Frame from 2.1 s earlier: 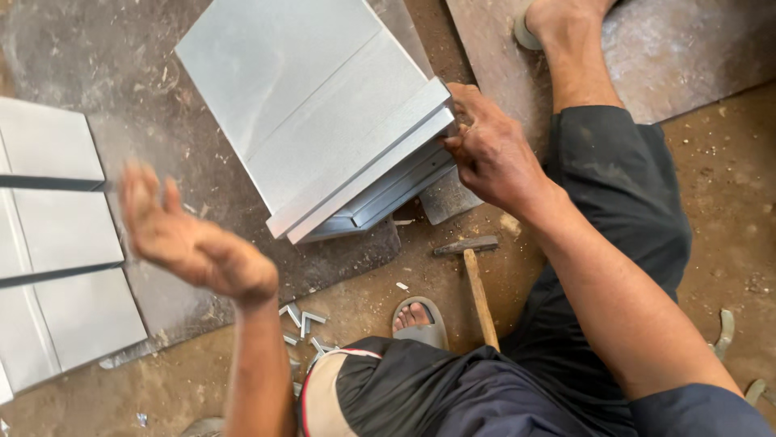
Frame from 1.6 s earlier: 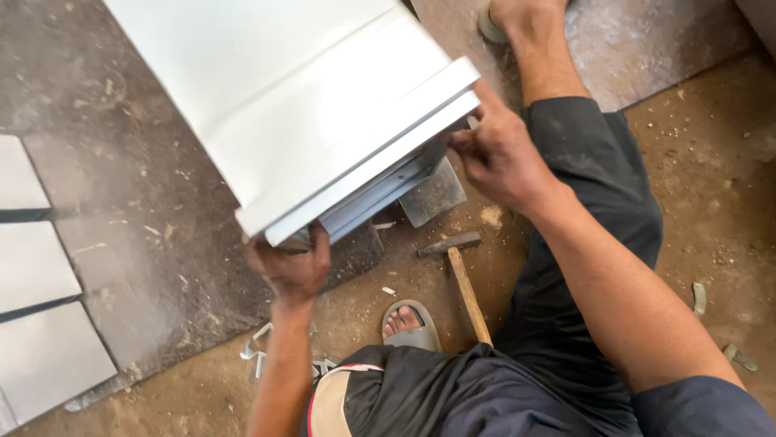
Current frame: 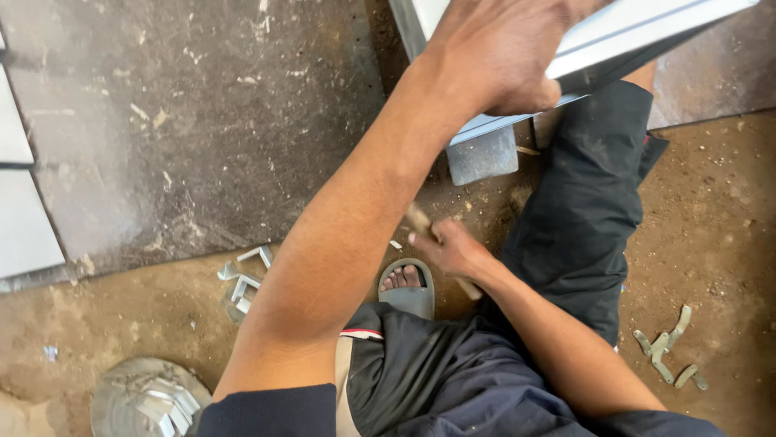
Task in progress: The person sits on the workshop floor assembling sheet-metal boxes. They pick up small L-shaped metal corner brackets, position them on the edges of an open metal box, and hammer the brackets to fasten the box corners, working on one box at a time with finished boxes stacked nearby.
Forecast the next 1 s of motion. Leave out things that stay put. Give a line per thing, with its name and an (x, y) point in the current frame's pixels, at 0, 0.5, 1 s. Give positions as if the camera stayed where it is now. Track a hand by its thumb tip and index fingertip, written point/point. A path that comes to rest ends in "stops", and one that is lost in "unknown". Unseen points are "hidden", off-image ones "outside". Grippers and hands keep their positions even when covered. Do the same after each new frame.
open sheet-metal box: (570, 42) (573, 36) (585, 41)
wooden-handled hammer: (430, 237) (433, 235) (435, 221)
left hand: (537, 72)/outside (569, 63)/outside (586, 61)/outside
right hand: (413, 236)/(432, 254) (408, 217)/(421, 234) (416, 216)/(431, 239)

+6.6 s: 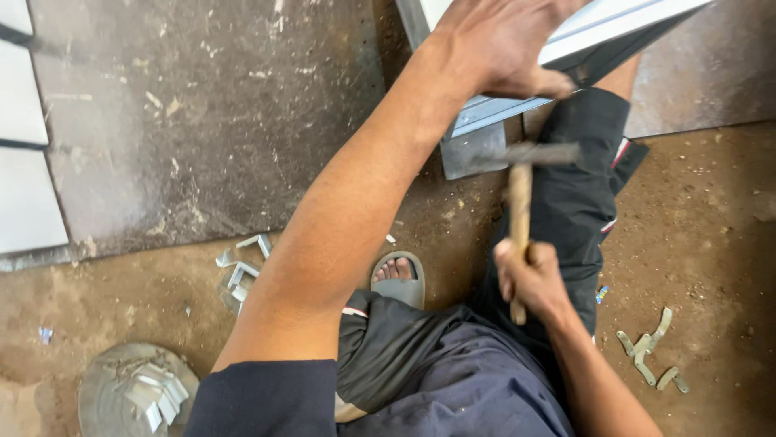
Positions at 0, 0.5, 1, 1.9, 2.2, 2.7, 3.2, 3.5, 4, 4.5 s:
open sheet-metal box: (570, 42) (462, 34) (256, 87) (252, 81) (245, 123) (245, 123) (245, 123) (245, 123) (245, 123) (243, 86)
wooden-handled hammer: (520, 212) (488, 268) (474, 261) (471, 258) (466, 259) (447, 250) (468, 284) stops
L-shaped metal corner bracket: hidden hidden hidden hidden hidden (254, 240) (233, 238) (326, 240) (432, 233) (444, 222)
left hand: (569, 61)/(576, 1) (390, 69)/outside (209, 152)/(142, 149) (325, 130)/(291, 148) (181, 176)/(159, 162) (251, 259)/(246, 259) (252, 244)/(251, 251) (339, 263)/(334, 263) (409, 235)/(407, 233) (311, 149)/(291, 131)
right hand: (502, 244)/(503, 269) (453, 269)/(468, 272) (445, 265)/(468, 266) (449, 260)/(473, 257) (456, 264)/(481, 258) (460, 260)/(477, 243) (462, 244)/(477, 224) (408, 242)/(405, 224) (441, 235)/(435, 226) (453, 229)/(450, 218)

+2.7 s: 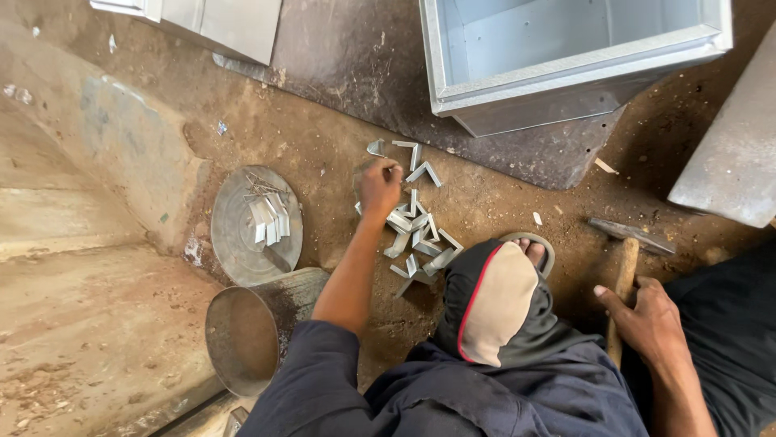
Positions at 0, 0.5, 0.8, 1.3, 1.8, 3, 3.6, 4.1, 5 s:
open sheet-metal box: (570, 55) (570, 55) (570, 55) (570, 55) outside outside outside outside outside
wooden-handled hammer: (624, 279) (643, 332) (643, 332) (643, 332) (643, 332) (643, 332) (629, 279) outside (761, 158)
L-shaped metal corner bracket: (411, 149) (400, 138) (501, 192) (618, 252) (625, 246) (721, 75) (742, 60) stops
left hand: (399, 165)/(395, 162) (412, 153)/(406, 158) (498, 220)/(491, 217) (607, 241)/(603, 237) (586, 90)/(575, 57) (690, 102)/outside (685, 96)/outside (689, 102)/outside (697, 97)/outside
right hand: (600, 291)/(628, 286) (619, 279)/(653, 270) (583, 245)/(590, 224) (630, 260)/(623, 247) (631, 259)/(632, 246) (747, 63)/(742, 67) (595, 280)/(612, 288) (775, 206)/(741, 229) (715, 169)/(647, 206)

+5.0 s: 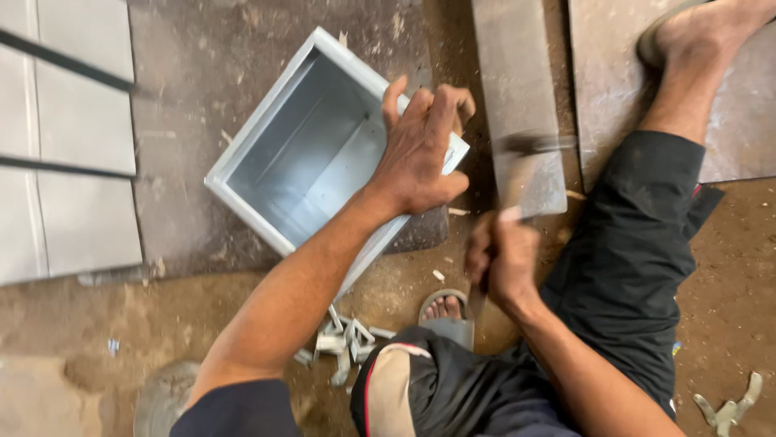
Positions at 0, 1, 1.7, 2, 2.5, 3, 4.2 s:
open sheet-metal box: (333, 158) (323, 153) (327, 161) (361, 186) (376, 210) (408, 236) (448, 103)
wooden-handled hammer: (509, 200) (480, 200) (521, 303) stops
left hand: (454, 175)/(468, 106) (450, 168)/(462, 111) (451, 174)/(467, 125) (497, 230)/(532, 196) (528, 274)/(575, 233) (419, 163)/(430, 84) (666, 92)/(630, 61)
right hand: (500, 208)/(483, 248) (494, 206)/(478, 244) (501, 277)/(509, 266) (503, 217)/(513, 207) (516, 243)/(534, 246) (524, 265)/(543, 283) (562, 173)/(559, 163)

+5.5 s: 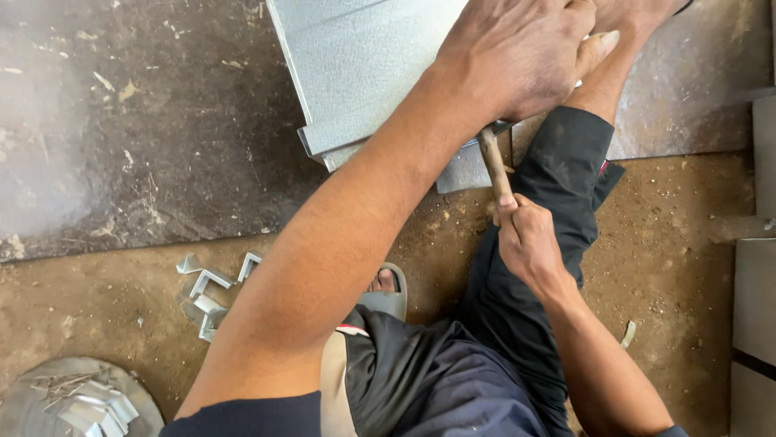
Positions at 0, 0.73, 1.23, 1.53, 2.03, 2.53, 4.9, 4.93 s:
open sheet-metal box: (376, 67) (370, 74) (370, 78) (372, 77) (371, 78) (375, 83) (368, 70) (368, 69)
wooden-handled hammer: (497, 172) (488, 172) (496, 166) (496, 172) (501, 170) (510, 173) (493, 186) (482, 204)
left hand: (616, 35)/(584, 14) (607, 37)/(580, 9) (603, 37)/(572, 31) (608, 35)/(579, 24) (607, 38)/(583, 23) (585, 40)/(582, 25) (609, 26)/(589, 6) (609, 27)/(585, 5)
right hand: (505, 197)/(503, 221) (495, 196)/(493, 211) (501, 187)/(506, 211) (504, 193)/(510, 216) (505, 194)/(507, 216) (507, 194)/(509, 218) (500, 219)/(502, 252) (498, 231)/(497, 265)

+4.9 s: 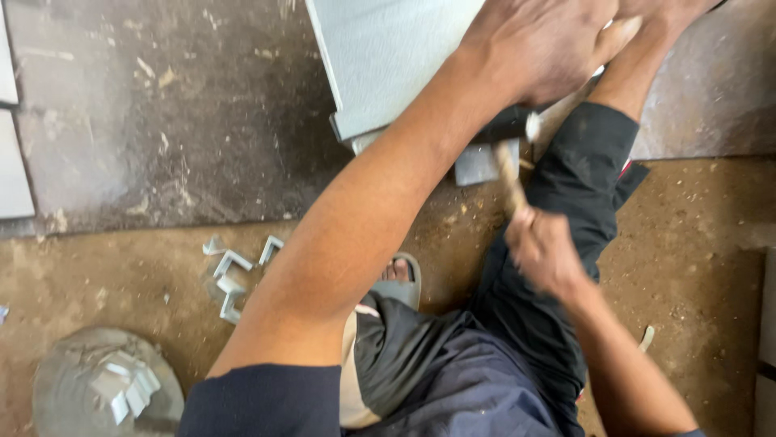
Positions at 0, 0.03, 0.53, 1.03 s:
open sheet-metal box: (394, 61) (393, 60) (421, 25) (441, 20)
wooden-handled hammer: (512, 180) (500, 197) (468, 268) (468, 268)
left hand: (634, 18)/outside (634, 20)/outside (611, 36)/(596, 11) (332, 148)/(279, 82)
right hand: (517, 213)/(518, 245) (515, 224)/(512, 259) (541, 147)/(574, 119) (552, 103)/(549, 82)

